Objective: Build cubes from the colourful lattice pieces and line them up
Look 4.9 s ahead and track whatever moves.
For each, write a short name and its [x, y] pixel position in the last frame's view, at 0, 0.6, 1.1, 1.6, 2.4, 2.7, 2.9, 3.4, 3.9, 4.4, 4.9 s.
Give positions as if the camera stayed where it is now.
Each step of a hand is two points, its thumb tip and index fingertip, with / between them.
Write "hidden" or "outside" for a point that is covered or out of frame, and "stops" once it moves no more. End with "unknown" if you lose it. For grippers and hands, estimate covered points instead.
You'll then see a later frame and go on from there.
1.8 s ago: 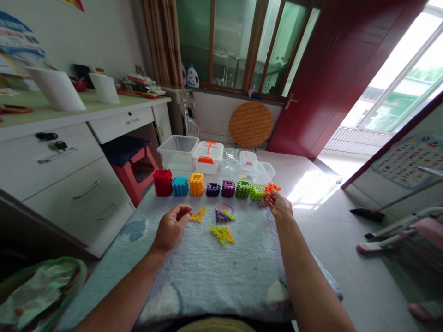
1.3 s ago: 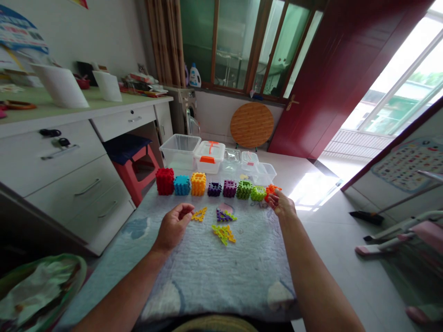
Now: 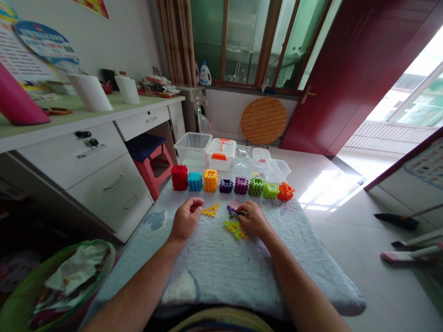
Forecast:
purple lattice triangle: [233, 212] [241, 207] [243, 205] [231, 189] [226, 182] stops
yellow lattice triangle: [212, 211] [212, 212] [213, 212] [213, 210] [214, 210] [215, 209] [216, 210] [215, 211] [215, 212] [216, 209] [220, 219]
yellow lattice triangle: [242, 231] [242, 231] [242, 231] [242, 231] [242, 231] [242, 231] [242, 231] [242, 231] [237, 221] [233, 219] [228, 223]
lime green lattice triangle: [233, 228] [233, 228] [233, 228] [233, 228] [233, 228] [230, 226] [228, 224] [236, 208] [249, 212] stops
left hand: [202, 207]/[203, 203] [206, 219]/[211, 210] [207, 217]/[212, 212] [209, 216]/[212, 212] [210, 215]/[212, 212] [210, 215]/[213, 212] [210, 216]/[214, 212] [210, 217]/[213, 213] [211, 218]/[213, 212] [210, 211]/[213, 207] [213, 213]/[218, 214]
right hand: [240, 217]/[237, 214] [246, 214]/[243, 208] [245, 212]/[248, 212] [230, 193]/[231, 193] [241, 200]/[239, 200] [239, 234]/[236, 223] [237, 234]/[234, 226] [245, 209]/[243, 211] [245, 222]/[240, 212] [240, 222]/[236, 220] [233, 220]/[229, 209]

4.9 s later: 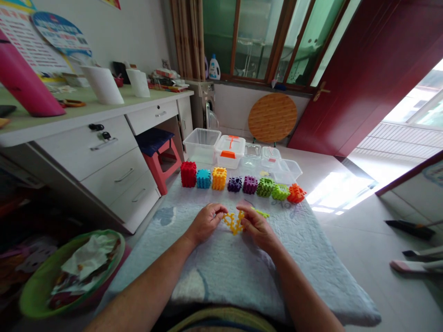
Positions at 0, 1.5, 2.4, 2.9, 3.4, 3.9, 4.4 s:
yellow lattice triangle: [229, 219] [228, 221] [228, 221] [228, 214] [215, 173] [222, 168] [222, 169]
yellow lattice triangle: [238, 224] [233, 224] [231, 222] [232, 216] [217, 174] [224, 169] [224, 170]
left hand: [223, 213]/[227, 213] [223, 221]/[222, 221] [220, 222]/[221, 223] [220, 218]/[220, 218] [210, 177]/[209, 177] [216, 172]/[214, 173] [217, 173]/[214, 175]
right hand: [243, 221]/[238, 210] [233, 229]/[238, 226] [236, 226]/[237, 230] [239, 222]/[239, 218] [246, 217]/[243, 214] stops

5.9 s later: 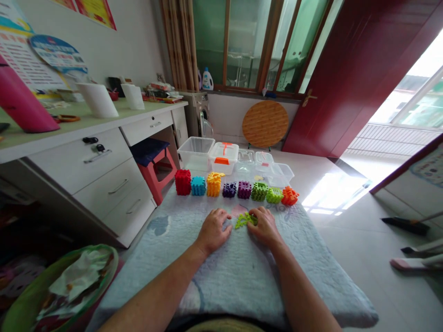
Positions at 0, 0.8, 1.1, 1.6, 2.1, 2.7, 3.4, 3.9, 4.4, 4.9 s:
lime green lattice triangle: [251, 219] [250, 213] [250, 215] [246, 217] [244, 219] [238, 218] [234, 224] [234, 222] stops
lime green lattice triangle: [241, 221] [237, 220] [234, 224] [232, 228] [233, 229] [234, 231] [232, 227] [232, 226] stops
left hand: [230, 226]/[233, 220] [230, 219]/[231, 221] [226, 214]/[225, 225] [231, 231]/[229, 222] [231, 236]/[237, 219] [229, 231]/[232, 224] [231, 225]/[233, 218] [230, 219]/[231, 216] stops
right hand: [250, 223]/[248, 217] [247, 216]/[246, 210] [249, 219]/[243, 213] [245, 222]/[248, 215] [248, 226]/[245, 217] [245, 227]/[238, 219] [235, 230]/[231, 225] [237, 226]/[233, 224] stops

